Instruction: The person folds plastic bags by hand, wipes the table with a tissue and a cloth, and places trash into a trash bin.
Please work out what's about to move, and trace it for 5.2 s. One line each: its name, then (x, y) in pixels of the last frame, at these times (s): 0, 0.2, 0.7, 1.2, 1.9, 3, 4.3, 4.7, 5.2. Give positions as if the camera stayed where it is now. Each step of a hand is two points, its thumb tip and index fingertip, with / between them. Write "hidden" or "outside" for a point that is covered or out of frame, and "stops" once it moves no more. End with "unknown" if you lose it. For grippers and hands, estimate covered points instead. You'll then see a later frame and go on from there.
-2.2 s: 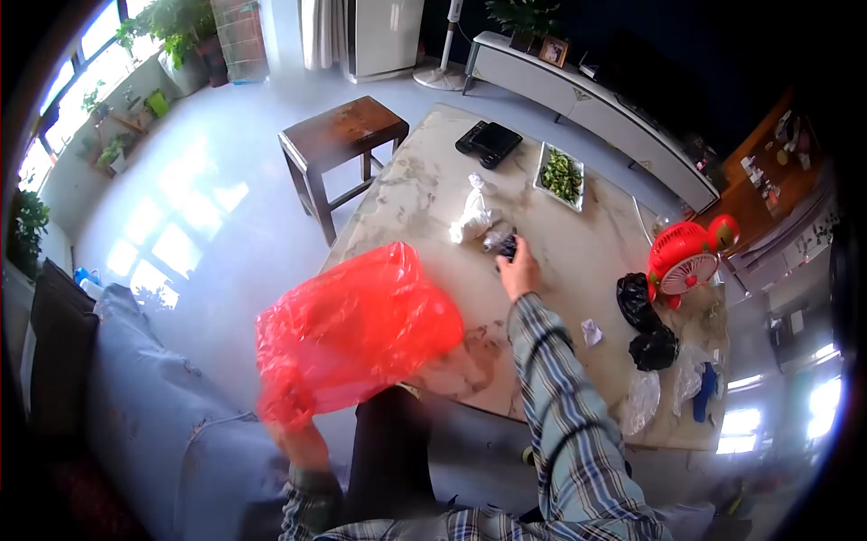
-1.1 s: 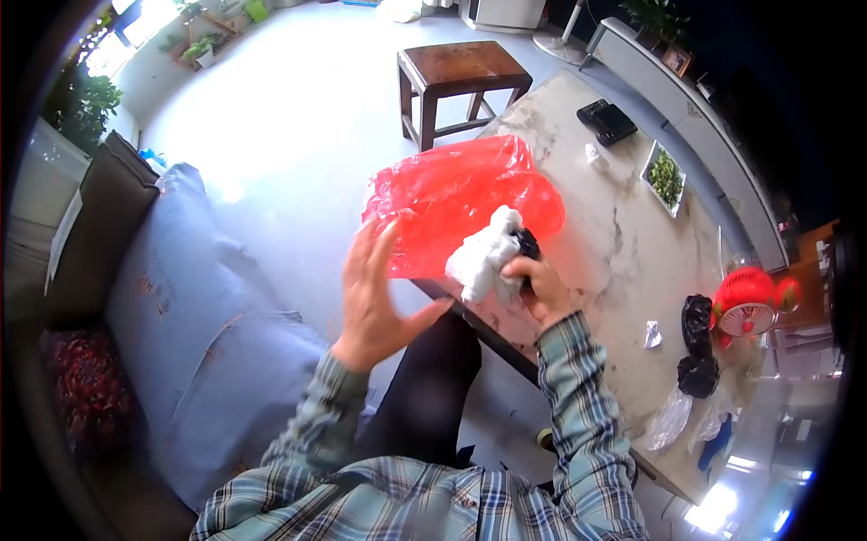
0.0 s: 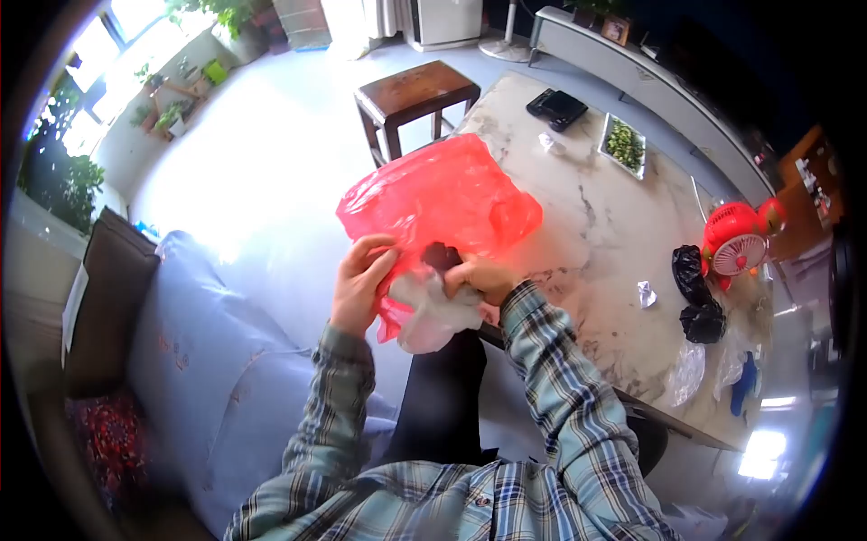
red plastic bag: (440, 210) (441, 205) (449, 194) (448, 188) (517, 180) (528, 160) stops
large black plastic bag: (696, 295) (696, 295) (696, 295) (696, 295) (696, 295) (700, 289) (616, 351) (560, 350) (518, 374)
bunch of folded white and black bags: (433, 298) (462, 238) (450, 211) (445, 197) hidden hidden hidden hidden hidden
left hand: (393, 254)/(396, 241) (410, 289)/(409, 258) (375, 187)/(390, 160) (385, 209)/(370, 180) (479, 215)/(489, 196) (705, 317)/(702, 302) (518, 302)/(502, 241) (413, 310)/(427, 293) (528, 428)/(554, 373)
right hand: (446, 284)/(437, 276) (442, 249)/(434, 238) (552, 193)/(548, 184) (546, 146)/(542, 135) (571, 189)/(586, 160) unknown

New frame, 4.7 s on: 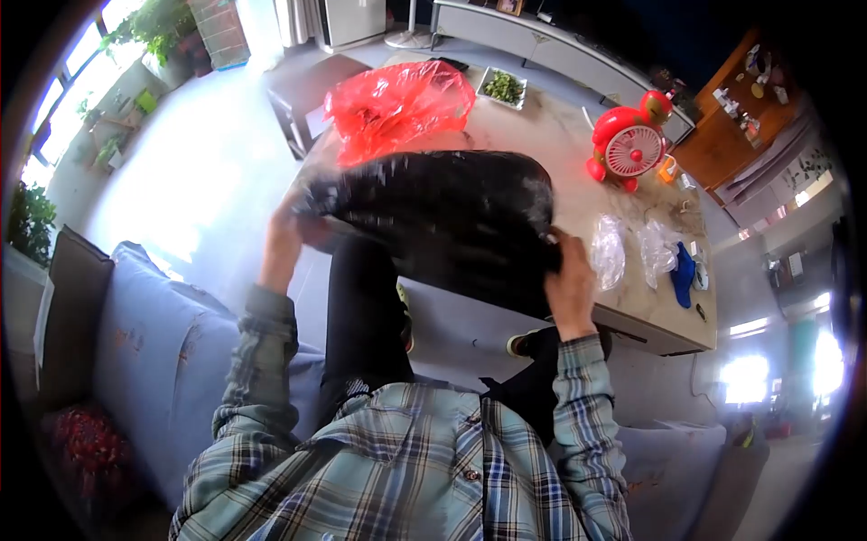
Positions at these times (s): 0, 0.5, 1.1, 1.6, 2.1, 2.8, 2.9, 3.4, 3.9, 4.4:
large black plastic bag: (433, 223) (410, 264) (434, 254) (472, 277) (432, 219) (436, 244) (431, 241) (408, 200) (408, 204) (394, 198)
left hand: (302, 209)/(312, 196) (413, 287)/(411, 218) (406, 336)/(424, 324) (455, 251)/(459, 224) (324, 109)/(319, 111) (355, 207)/(362, 192) (352, 233)/(354, 227) (326, 171)/(320, 158) (347, 245)/(347, 236) (286, 244)/(283, 239)
right hand: (560, 263)/(556, 236) (486, 276)/(480, 248) (553, 255)/(560, 261) (555, 256)/(559, 260) (624, 249)/(638, 235) (557, 129)/(554, 123) (528, 100)/(523, 91) (494, 249)/(505, 206) (527, 236)/(524, 207) (553, 214)/(554, 194)

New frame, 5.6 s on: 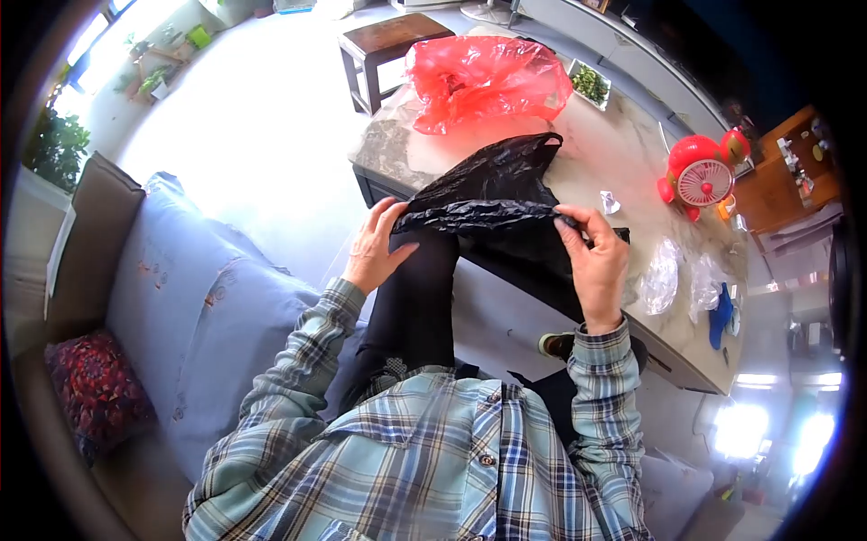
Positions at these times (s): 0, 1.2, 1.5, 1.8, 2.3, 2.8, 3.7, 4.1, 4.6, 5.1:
large black plastic bag: (494, 196) (468, 11) (442, 114) (454, 147) (457, 161) (475, 172) (467, 163) (462, 162) (461, 160) (466, 167)
left hand: (407, 237)/(400, 205) outside (438, 239)/(453, 217) (483, 278)/(497, 259) (528, 246)/(535, 222) (320, 182)/(338, 151) (322, 157)/(330, 145) (309, 165)/(320, 148) (308, 167)/(311, 153) (376, 224)/(382, 158)
right hand: (562, 224)/(567, 211) (669, 19)/(661, 8) (597, 129)/(594, 127) (571, 162)/(566, 160) (527, 259)/(534, 226) (507, 282)/(525, 244) (526, 248)/(533, 233) (520, 247)/(525, 239) (542, 243)/(544, 234) (548, 246)/(545, 241)

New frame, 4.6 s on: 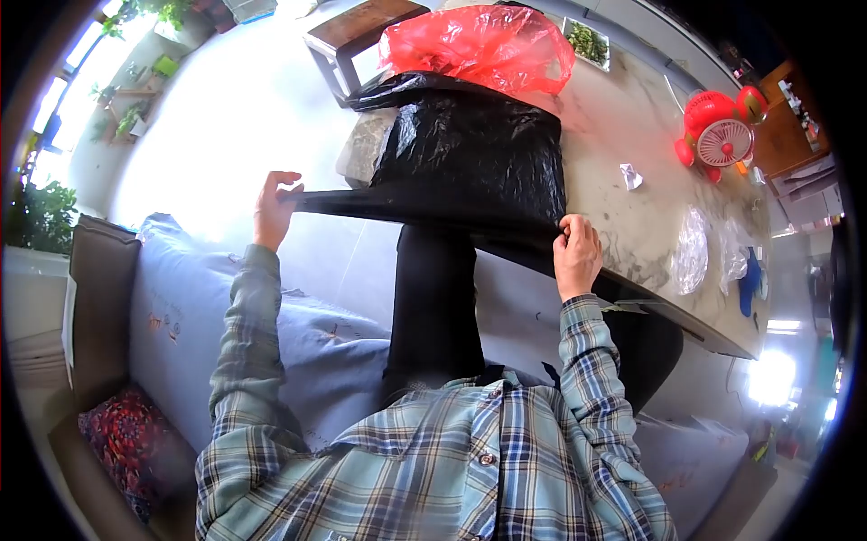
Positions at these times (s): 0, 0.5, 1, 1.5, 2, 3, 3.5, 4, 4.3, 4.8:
large black plastic bag: (463, 160) (470, 166) (495, 195) (490, 176) (488, 157) (466, 170) (466, 167) (459, 151) (456, 149) (466, 158)
left hand: (294, 192)/(294, 178) (379, 255)/(369, 182) (433, 248)/(441, 234) (409, 198)/(410, 184) (414, 125)/(418, 120) (384, 134)/(395, 125) (410, 207)/(432, 175) (401, 167)/(404, 155) (395, 135)/(382, 137) (463, 182)/(472, 135)
right hand: (565, 236)/(566, 228) (574, 247)/(570, 242) (568, 282)/(565, 247) (580, 198)/(579, 195) (556, 202)/(557, 213) (521, 187)/(525, 161) (520, 189)/(530, 158) (545, 184)/(543, 175) (547, 165)/(554, 159) (553, 177)/(553, 161)

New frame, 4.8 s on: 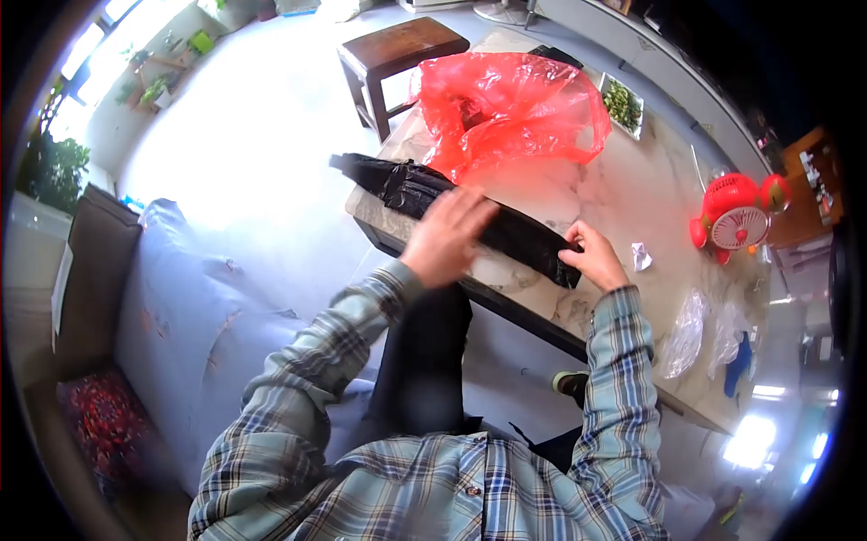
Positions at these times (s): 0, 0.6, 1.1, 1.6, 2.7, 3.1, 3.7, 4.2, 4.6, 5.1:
large black plastic bag: (481, 223) (486, 232) (478, 234) (464, 215) (468, 208) (462, 192) (466, 202) (466, 199) (468, 197) (461, 209)
left hand: (474, 249)/(491, 204) (513, 305)/(517, 277) (488, 304)/(500, 290) (465, 287)/(493, 252) (463, 229)/(456, 224) (461, 220)/(446, 211) (455, 232)/(453, 223) (455, 213)/(448, 209) (456, 213)/(452, 211) (465, 193)/(450, 184)
right hand: (564, 255)/(567, 238) (521, 238)/(519, 227) (469, 212)/(479, 200) (468, 210)/(483, 200) (468, 206)/(483, 194) (472, 237)/(470, 216) (484, 231)/(485, 224) (477, 218)/(488, 207) (474, 214)/(488, 205) (477, 230)/(484, 215)

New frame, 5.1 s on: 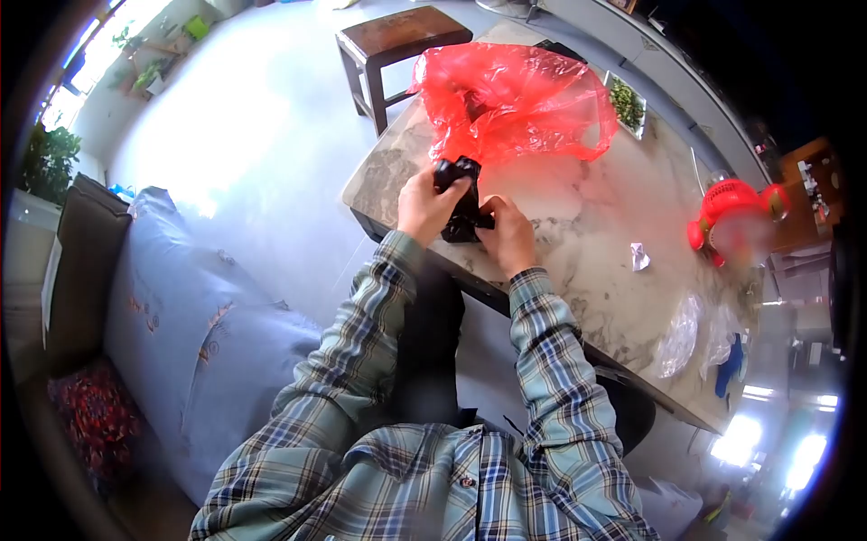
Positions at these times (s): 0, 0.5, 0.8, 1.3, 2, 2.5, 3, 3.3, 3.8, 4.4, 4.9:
red plastic bag: (512, 103) (512, 103) (512, 103) (512, 103) (512, 103) (514, 99) (499, 94) (489, 112) stops
large black plastic bag: (462, 203) (560, 273) (609, 318) (599, 398) (563, 370) (577, 290) (488, 104) stops
clear plastic bag: (676, 337) (676, 337) (676, 337) (676, 337) (676, 337) (676, 337) (676, 337) (676, 337) (676, 337) (681, 325) (641, 352)
left hand: (469, 188)/(453, 177) (549, 321)/(543, 300) (579, 353)/(580, 292) (637, 441)/(663, 355) (563, 382)/(569, 366) (502, 159)/(490, 140) (436, 80)/(433, 74) (410, 131)/(398, 111) (608, 320)/(614, 310) (677, 321)/(681, 315) (659, 405)/(692, 388)
right hand: (479, 226)/(487, 211) (582, 292)/(586, 257) (631, 361)/(659, 329) (630, 427)/(632, 422) (589, 390)/(604, 357) (607, 306)/(607, 285) (515, 101)/(510, 90) (534, 180)/(527, 172) (677, 355)/(689, 354) (707, 398)/(712, 394) (695, 386)/(704, 377)

